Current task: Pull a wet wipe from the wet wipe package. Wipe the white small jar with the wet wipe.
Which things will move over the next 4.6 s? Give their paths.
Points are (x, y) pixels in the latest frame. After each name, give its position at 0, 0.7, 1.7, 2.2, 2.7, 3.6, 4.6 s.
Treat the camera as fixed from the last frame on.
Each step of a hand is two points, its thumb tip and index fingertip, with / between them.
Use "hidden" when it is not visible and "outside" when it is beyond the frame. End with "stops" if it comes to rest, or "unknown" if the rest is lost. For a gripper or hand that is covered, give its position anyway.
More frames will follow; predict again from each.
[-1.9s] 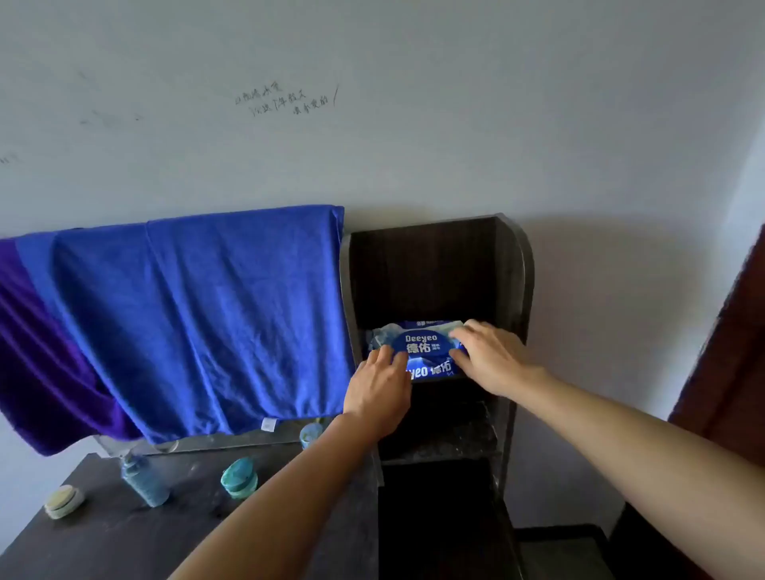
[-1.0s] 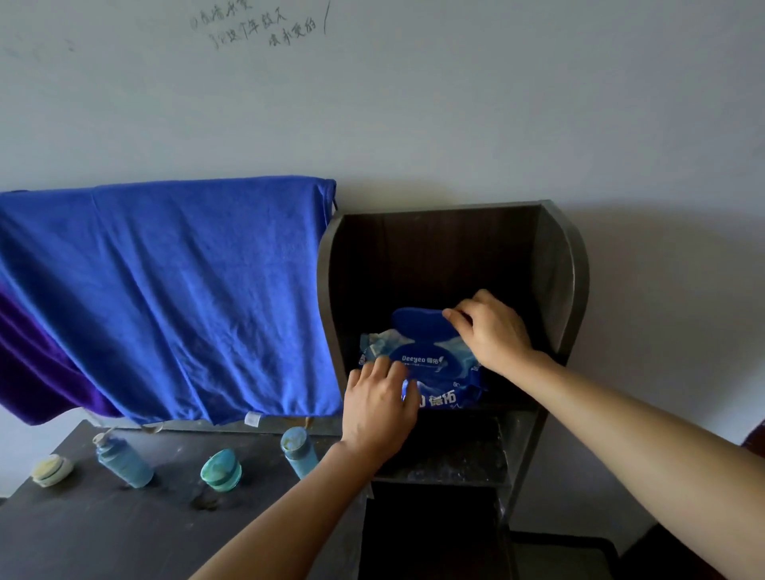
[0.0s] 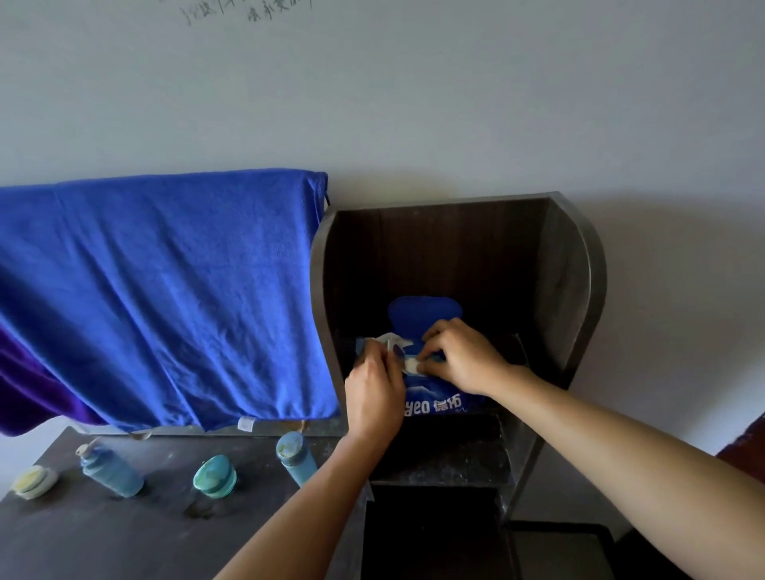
blue wet wipe package: (418, 373) (419, 373) (428, 368) (424, 369) (423, 367) (428, 387) hidden
white wet wipe: (412, 365) (415, 364) (510, 321) (468, 288) (457, 361) (367, 512) outside
left hand: (387, 349)/(387, 359) (386, 347)/(386, 357) (427, 362)/(424, 353) (425, 391)/(421, 383) (425, 391)/(422, 373) outside outside
right hand: (416, 362)/(416, 355) (423, 349)/(426, 350) (512, 232)/(502, 240) (494, 206)/(486, 215) (454, 377)/(455, 374) (395, 517)/(373, 503) outside

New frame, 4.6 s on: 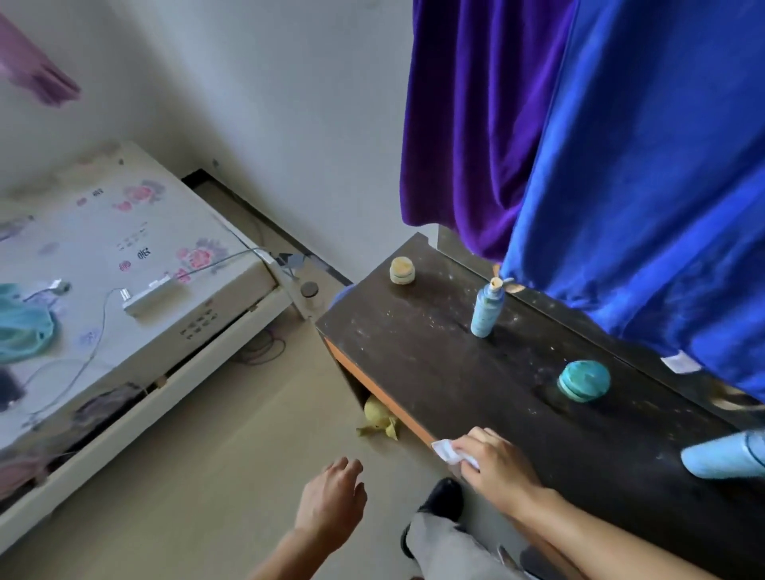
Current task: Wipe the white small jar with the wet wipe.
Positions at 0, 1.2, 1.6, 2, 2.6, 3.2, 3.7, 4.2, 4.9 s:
white wet wipe: (452, 452) (418, 292) (438, 224) (419, 201) (441, 150) (428, 117) (448, 112) (442, 109) (430, 104)
small white jar: (402, 270) (404, 276) (415, 240) (424, 184) (421, 161) (418, 151) (418, 117) (421, 120) (436, 115)
left hand: (363, 476)/(364, 460) (397, 276)/(403, 261) (402, 241)/(414, 221) (410, 189)/(421, 161) (405, 171)/(418, 135) (397, 144)/(414, 149) (392, 107)/(412, 119) (398, 110)/(417, 119) (409, 98)/(428, 118)
right hand: (467, 461)/(456, 453) (415, 290)/(417, 289) (439, 225)/(446, 210) (425, 203)/(421, 196) (451, 150)/(439, 140) (441, 122)/(433, 100) (469, 119)/(452, 82) (459, 106)/(451, 79) (443, 96)/(441, 69)

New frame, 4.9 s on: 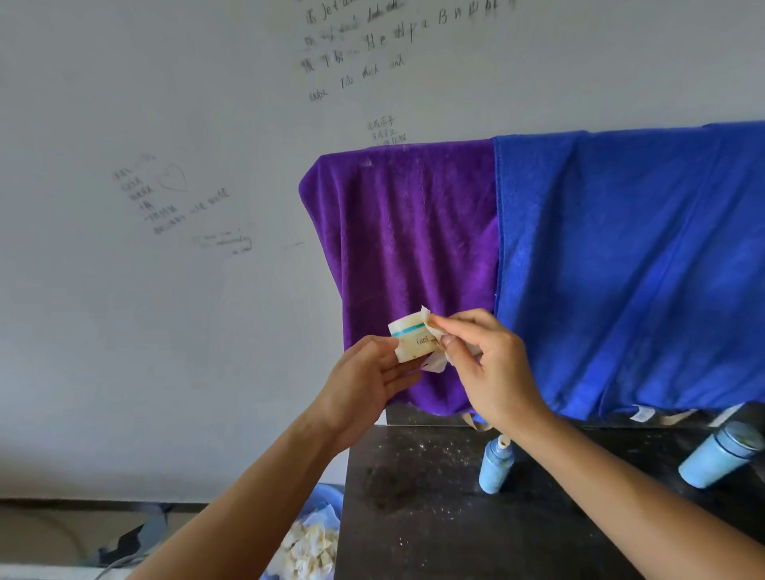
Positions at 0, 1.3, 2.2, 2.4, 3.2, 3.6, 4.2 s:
white wet wipe: (436, 342) (430, 334) (434, 327) (417, 326) (440, 332) (404, 346) (425, 321)
left hand: (403, 342)/(413, 345) (412, 344)/(410, 340) (403, 358)/(402, 345) (414, 357)/(399, 332) (416, 348)/(423, 341) (412, 349)/(411, 330) (419, 357)/(416, 326)
right hand: (446, 331)/(431, 310) (442, 342)/(423, 317) (449, 333)/(432, 314) (443, 351)/(415, 324) (453, 342)/(438, 316) (439, 358)/(411, 335) (453, 347)/(421, 318)

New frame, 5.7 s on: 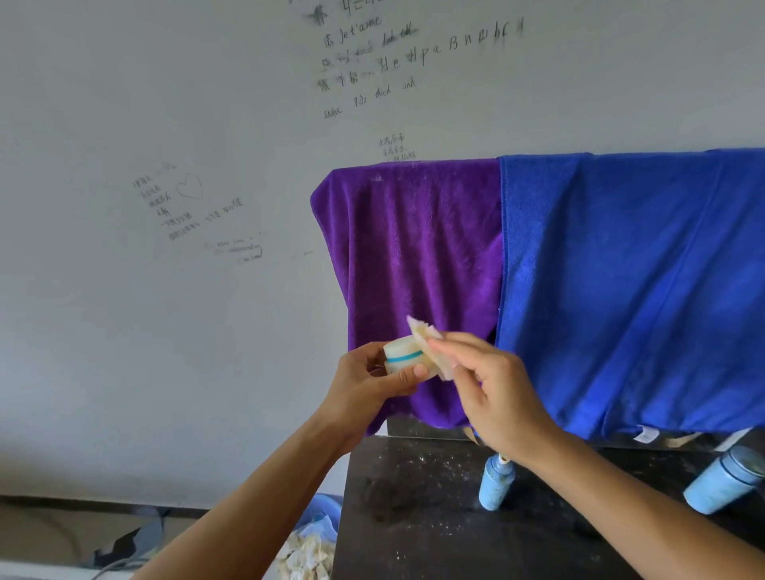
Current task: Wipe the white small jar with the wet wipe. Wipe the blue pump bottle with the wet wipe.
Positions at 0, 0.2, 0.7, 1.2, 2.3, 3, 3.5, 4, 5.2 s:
white wet wipe: (430, 344) (440, 344) (422, 335) (438, 336) (433, 343) (420, 390) (459, 494) outside (653, 457)
small white jar: (408, 358) (417, 358) (414, 356) (408, 356) (419, 367) (394, 381) (385, 463) (385, 498) (384, 502)
blue pump bottle: (496, 482) (496, 482) (496, 482) (496, 482) (496, 482) (496, 482) (496, 482) (496, 482) (579, 481)
left hand: (425, 370)/(416, 351) (417, 379)/(426, 361) (418, 376)/(416, 348) (423, 384)/(406, 335) (433, 402)/(417, 349) (414, 408)/(393, 358) (391, 475)/(385, 433) (384, 512)/(386, 475) (597, 497)/(563, 481)
right hand: (453, 356)/(423, 330) (457, 361)/(431, 328) (452, 362)/(421, 332) (461, 350)/(433, 324) (468, 356)/(436, 334) (428, 380)/(410, 389) (471, 494)/(453, 470) outside/(498, 556) (682, 468)/(660, 459)

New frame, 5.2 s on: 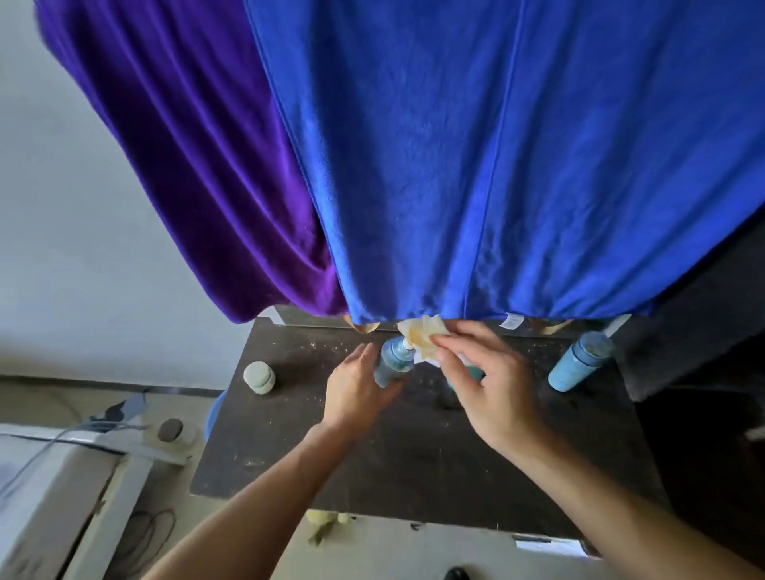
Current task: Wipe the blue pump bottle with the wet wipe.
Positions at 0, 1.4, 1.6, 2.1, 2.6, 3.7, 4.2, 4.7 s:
white wet wipe: (423, 336) (357, 462) (422, 405) (469, 367) (486, 363) (458, 372) (442, 417) (514, 380)
blue pump bottle: (393, 361) (333, 455) (392, 491) (436, 455) (431, 422) (402, 401) (397, 414) (422, 435)
left hand: (408, 374)/(382, 361) (354, 464)/(315, 439) (438, 480)/(378, 452) (480, 455)/(422, 428) (451, 455)/(401, 437) (404, 439)/(373, 406) (393, 461)/(368, 423) (441, 474)/(388, 434)
right hand: (443, 346)/(433, 338) (400, 466)/(363, 451) (462, 398)/(431, 393) (491, 389)/(479, 363) (481, 370)/(495, 360) (488, 400)/(475, 345) (469, 430)/(454, 424) (519, 367)/(521, 358)

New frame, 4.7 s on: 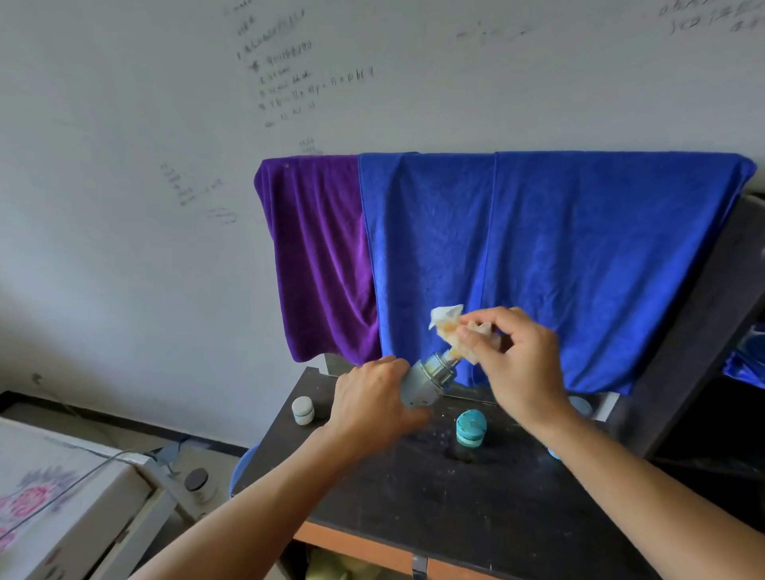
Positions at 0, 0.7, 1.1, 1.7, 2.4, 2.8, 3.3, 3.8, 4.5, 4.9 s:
white wet wipe: (460, 331) (430, 351) (437, 351) (420, 369) (442, 349) (443, 360) (453, 342) (429, 348) (453, 388) (419, 384)
blue pump bottle: (421, 384) (393, 406) (399, 406) (399, 393) (407, 390) (404, 395) (403, 391) (411, 378) (384, 369) (396, 382)
left hand: (429, 406)/(402, 384) (423, 402)/(390, 396) (425, 409)/(403, 402) (406, 409)/(393, 380) (430, 402)/(408, 381) (432, 396)/(402, 389) (428, 381)/(408, 384) (409, 370)/(422, 368) (383, 369)/(397, 359) (403, 375)/(411, 368)
right hand: (462, 325)/(463, 321) (447, 372)/(427, 359) (455, 372)/(437, 366) (424, 359)/(434, 361) (441, 348)/(434, 342) (430, 362)/(449, 363) (451, 336)/(460, 336) (429, 354)/(417, 336) (465, 388)/(442, 378) (431, 387)/(408, 373)

